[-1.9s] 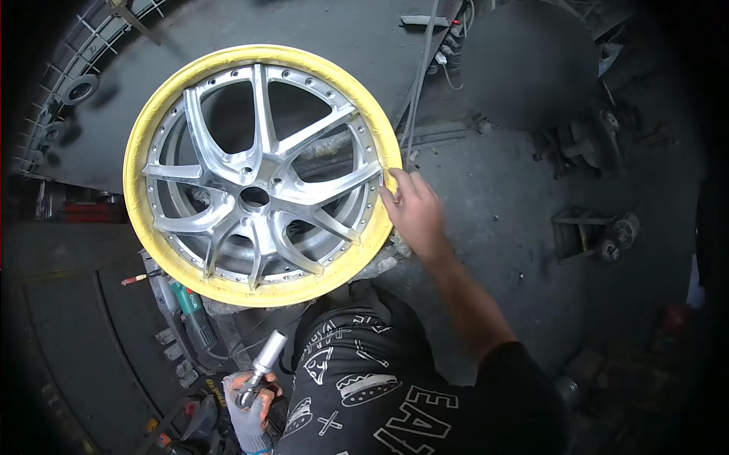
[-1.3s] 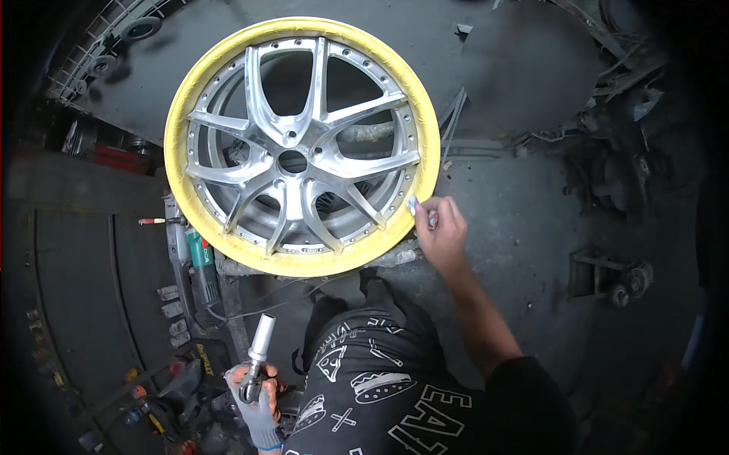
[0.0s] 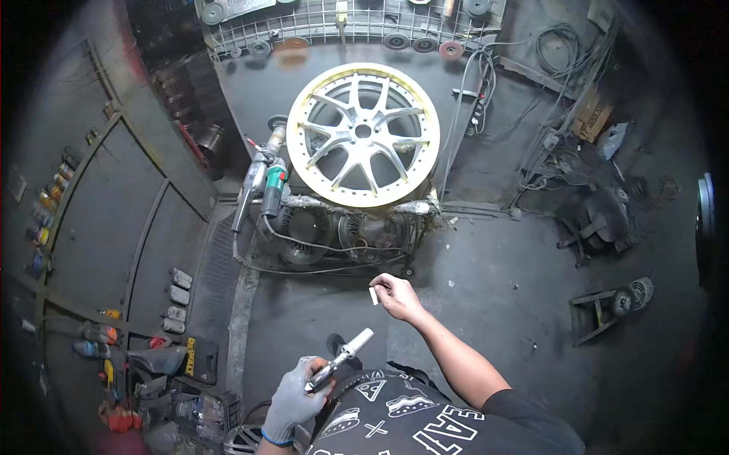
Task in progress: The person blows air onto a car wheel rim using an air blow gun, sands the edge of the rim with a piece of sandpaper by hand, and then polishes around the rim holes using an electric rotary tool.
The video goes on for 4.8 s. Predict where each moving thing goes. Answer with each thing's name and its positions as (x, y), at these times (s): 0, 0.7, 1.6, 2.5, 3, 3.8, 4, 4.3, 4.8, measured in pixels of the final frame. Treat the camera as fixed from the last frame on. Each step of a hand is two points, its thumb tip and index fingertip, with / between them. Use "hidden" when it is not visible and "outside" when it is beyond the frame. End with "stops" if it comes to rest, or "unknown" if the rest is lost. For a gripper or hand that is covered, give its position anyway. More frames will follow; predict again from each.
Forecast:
metal air blow gun: (339, 359) outside outside outside outside outside outside hidden hidden
small piece of sandpaper: (374, 296) (342, 370) hidden hidden hidden hidden hidden hidden hidden
left hand: (331, 386)/(326, 372) outside outside unknown
right hand: (378, 286)/(375, 284) (342, 363)/(338, 359) outside outside outside outside outside outside outside

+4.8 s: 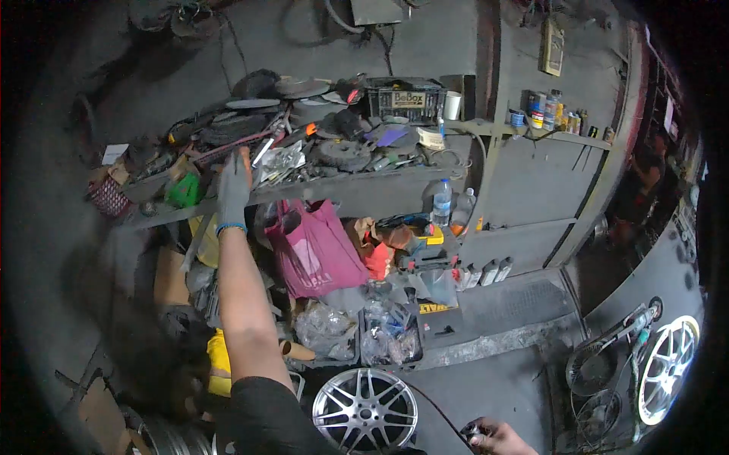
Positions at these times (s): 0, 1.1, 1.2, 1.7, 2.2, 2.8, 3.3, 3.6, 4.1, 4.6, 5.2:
metal air blow gun: (259, 154) hidden hidden hidden hidden hidden (264, 161) (264, 161) (251, 131) (160, 150) hidden
red air hose: (433, 404) (487, 365) (464, 347) (182, 445) (138, 292) (236, 236) (265, 236) (249, 252) stops
left hand: (247, 157)/(242, 152) (386, 413)/(370, 409) (348, 387)/(324, 380) (91, 303)/(80, 277) (111, 231)/(130, 235) (133, 210)/(144, 206) (187, 218)/(193, 236) (227, 184)/(222, 166) (234, 154)/(234, 147) (163, 161)/(161, 152) outside/(333, 447)
right hand: (469, 436)/(466, 434) (640, 321)/(632, 327) (661, 309)/(657, 317) (658, 235)/(664, 250) (43, 189)/(57, 196) (247, 322)/(262, 334) (366, 398)/(369, 408) (392, 414)/(393, 424) (421, 426)/(420, 430) outside outside

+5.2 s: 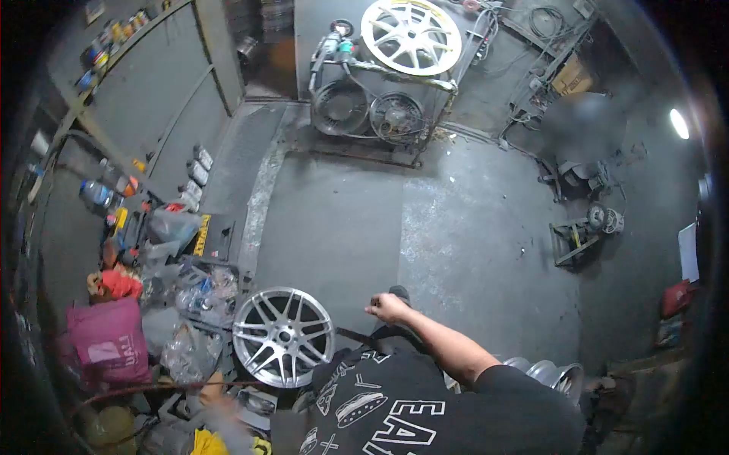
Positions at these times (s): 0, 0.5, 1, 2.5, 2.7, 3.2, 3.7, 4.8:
small piece of sandpaper: hidden hidden hidden (453, 180) (467, 171) (459, 172) (446, 175) hidden
left hand: (276, 403)/(268, 395) (368, 216)/(361, 217) (427, 187)/(418, 192) (447, 154)/(446, 154) (461, 154)/(460, 154) (484, 147)/(482, 148) (447, 176)/(445, 183) (403, 184)/(397, 189)
right hand: (367, 307)/(374, 303) (503, 252)/(506, 259) (509, 224)/(509, 231) (453, 180)/(454, 182) (467, 170)/(467, 172) (484, 153)/(480, 153) (442, 170)/(443, 173) (348, 126)/(352, 126)

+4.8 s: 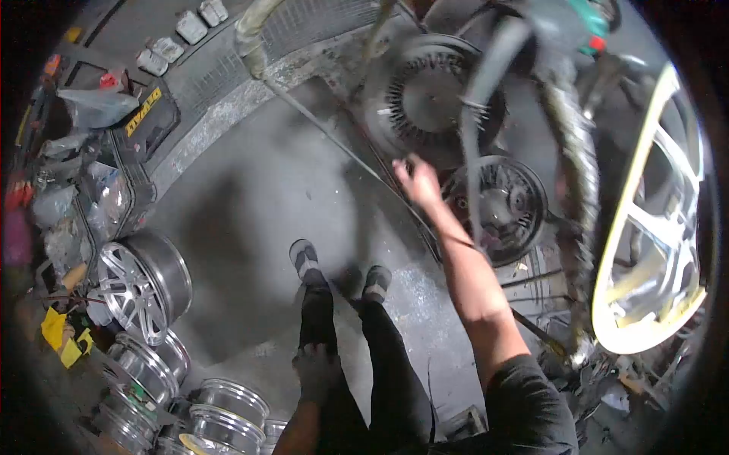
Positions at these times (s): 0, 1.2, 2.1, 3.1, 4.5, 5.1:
silver wheel rim with yellow taped edge: (652, 222) (652, 222) (670, 207) (669, 207) (685, 218) (685, 218)
left hand: (333, 357)/(320, 349) (237, 316)/(227, 312) unknown
right hand: (395, 162)/(406, 166) (458, 437)/(428, 428) (669, 330)/(660, 310) (633, 349)/(617, 334) (452, 162)/(438, 178) (170, 82)/(178, 80)

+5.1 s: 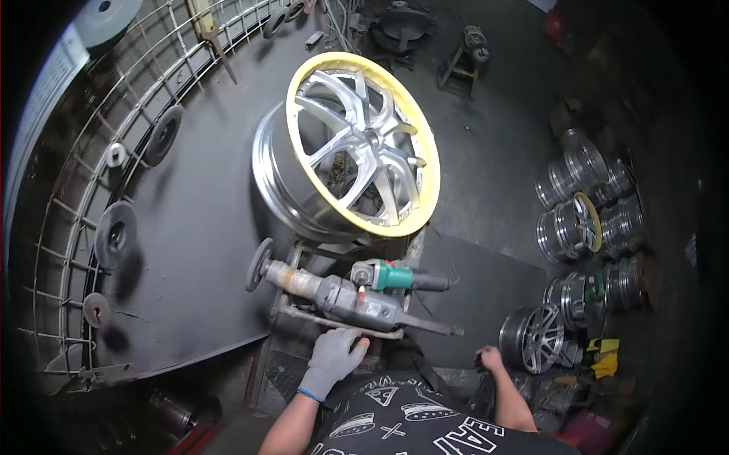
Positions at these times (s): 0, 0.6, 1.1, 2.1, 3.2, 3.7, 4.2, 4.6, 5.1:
left hand: (365, 342)/(358, 337) (320, 368)/(313, 358) (303, 369)/(300, 368) (287, 369)/(281, 373) (308, 308)/(312, 310) (305, 309)/(308, 310) (307, 309)/(311, 312) (303, 313)/(308, 311) (360, 332)/(357, 327)
right hand: (479, 351)/(475, 353) (402, 403)/(402, 405) (403, 400)/(397, 401) (406, 382)/(408, 386) (488, 371)/(486, 375) (481, 329)/(481, 332) (463, 297)/(464, 294) (477, 276)/(476, 275) (518, 254)/(518, 257)

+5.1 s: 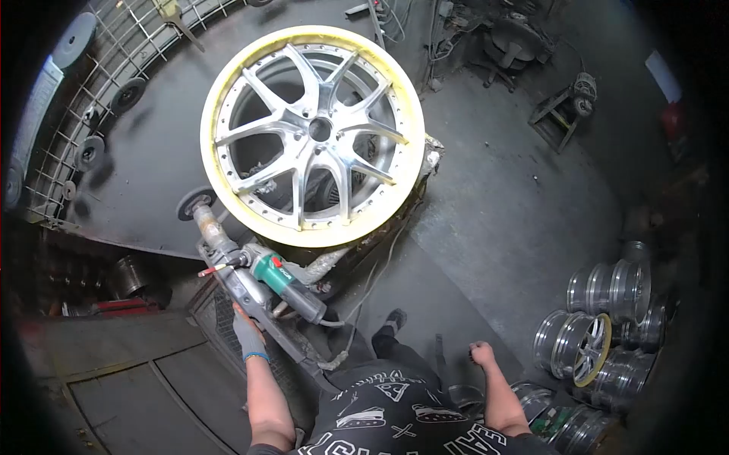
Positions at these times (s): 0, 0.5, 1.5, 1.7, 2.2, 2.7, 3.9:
green electric rotary tool: (277, 276) (277, 276) (276, 276) (274, 284) (421, 284) (448, 255) (435, 278)
left hand: (233, 302)/(243, 298) (234, 313)/(232, 307) (320, 281)/(280, 298) (314, 291)/(289, 306) (453, 296)/(422, 296) (471, 278)/(437, 273) (446, 284)/(430, 271)
right hand: (470, 344)/(470, 346) (428, 277)/(434, 280) (442, 231)/(440, 232) (459, 230)/(459, 230) (461, 267)/(424, 251) (469, 252)/(438, 233) (472, 277)/(433, 236)

